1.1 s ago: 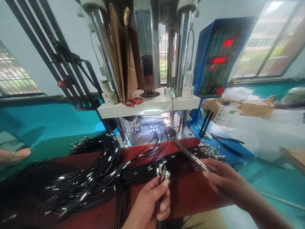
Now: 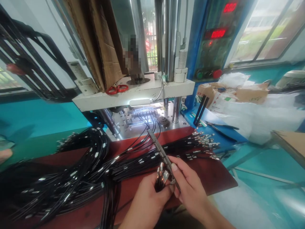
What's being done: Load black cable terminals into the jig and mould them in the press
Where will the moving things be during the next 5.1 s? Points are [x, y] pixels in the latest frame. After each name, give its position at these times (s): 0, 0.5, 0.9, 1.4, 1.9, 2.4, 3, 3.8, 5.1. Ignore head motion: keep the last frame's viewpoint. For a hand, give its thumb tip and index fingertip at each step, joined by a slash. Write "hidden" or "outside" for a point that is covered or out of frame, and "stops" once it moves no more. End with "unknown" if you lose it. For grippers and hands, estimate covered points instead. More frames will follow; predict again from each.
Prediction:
metal jig bar: [163, 158] [171, 162] [166, 163] [163, 161] [170, 164] [168, 163] [166, 161] [170, 166] [172, 168]
bunch of black cables with terminals: [161, 181] [152, 183] [157, 182] [158, 182] [152, 183] [154, 181] [157, 181] [153, 183] [149, 188]
left hand: [178, 183]/[176, 190] [164, 177]/[164, 179] [172, 178]/[171, 185] [172, 183]/[171, 189] [162, 176]/[161, 175] [167, 176]/[164, 180] [170, 177]/[169, 184] [162, 174]/[162, 174] [154, 167]/[157, 166]
right hand: [174, 166]/[168, 158] [178, 167]/[171, 159] [175, 167]/[169, 162] [174, 173]/[167, 165] [178, 167]/[173, 161] [176, 168]/[171, 164] [177, 171]/[170, 163] [177, 169]/[171, 165] [182, 171]/[175, 167]

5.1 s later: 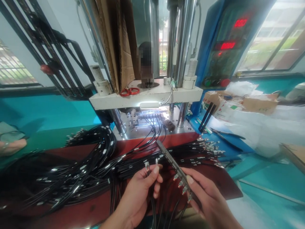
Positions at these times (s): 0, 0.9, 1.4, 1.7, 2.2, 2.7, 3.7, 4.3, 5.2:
metal jig bar: [177, 170] [172, 173] [177, 173] [177, 173] [174, 175] [172, 176] [170, 178] [172, 178] [165, 181]
bunch of black cables with terminals: [154, 188] [160, 195] [161, 201] [161, 201] [166, 202] [165, 203] [166, 203] [173, 203] [169, 193]
left hand: [160, 168]/[161, 168] [168, 171]/[166, 182] [151, 171]/[154, 167] [151, 168]/[155, 169] [164, 169]/[161, 176] [164, 170]/[161, 178] [157, 171]/[156, 181] [132, 197]/[132, 198] [154, 123]/[152, 125]
right hand: [187, 174]/[180, 170] [183, 179]/[174, 173] [187, 174]/[179, 171] [186, 177]/[178, 172] [186, 179]/[177, 174] [182, 181]/[173, 176] [181, 183]/[171, 178] [181, 188]/[177, 186] [168, 151]/[167, 155]

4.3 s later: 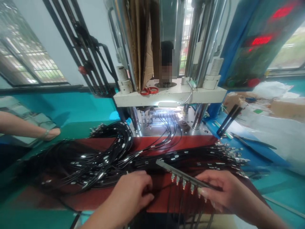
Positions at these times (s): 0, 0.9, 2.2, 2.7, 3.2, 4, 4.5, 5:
metal jig bar: [187, 177] [179, 179] stops
metal jig bar: [164, 114] [164, 114] hidden [164, 111] [161, 139] [157, 139] [161, 137] [161, 137]
bunch of black cables with terminals: [187, 202] [183, 194] stops
bunch of black cables with terminals: [168, 135] [167, 134] [169, 136] [133, 136] [102, 136] hidden hidden hidden
white plastic moulding runner: hidden hidden hidden [163, 114] [163, 142] [161, 141] [166, 133] hidden
left hand: [148, 190]/[148, 190] [169, 122]/[167, 123] [175, 124]/[177, 125] unknown
right hand: [199, 188]/[193, 186] [184, 150]/[182, 154] [171, 105]/[171, 107] [171, 112]/[172, 114] [174, 135]/[178, 141] [172, 136]/[175, 139] [172, 132]/[171, 134] outside

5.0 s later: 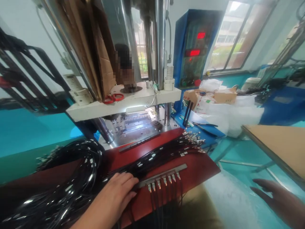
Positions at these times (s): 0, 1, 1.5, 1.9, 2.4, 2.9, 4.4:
metal jig bar: [161, 176] [137, 118] [139, 119] [140, 120] [134, 121] stops
bunch of black cables with terminals: [165, 194] [149, 140] [146, 137] stops
left hand: [134, 191]/[141, 184] [124, 121]/[125, 122] unknown
right hand: [254, 189]/[254, 185] [154, 114]/[152, 115] unknown

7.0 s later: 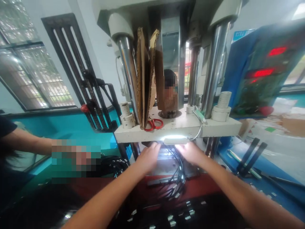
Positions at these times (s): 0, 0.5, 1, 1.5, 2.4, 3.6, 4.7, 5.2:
left hand: [155, 157]/[163, 148] [159, 148]/[163, 145] [158, 149]/[161, 145] [158, 150]/[166, 143] [164, 148]/[170, 141] [177, 148]/[176, 144] [182, 148]/[181, 141] [173, 146]/[174, 144]

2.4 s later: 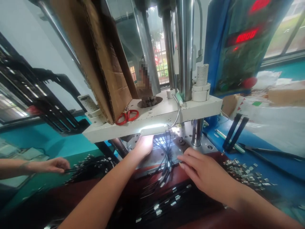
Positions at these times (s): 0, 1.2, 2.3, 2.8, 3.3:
left hand: [150, 140]/[157, 131] [163, 137]/[162, 133] [167, 136]/[167, 130] [158, 137]/[161, 134] [146, 142]/[152, 134]
right hand: [185, 165]/[177, 162] [187, 166]/[180, 164] [188, 165]/[183, 165] [188, 165]/[182, 164] [188, 166]/[183, 168]

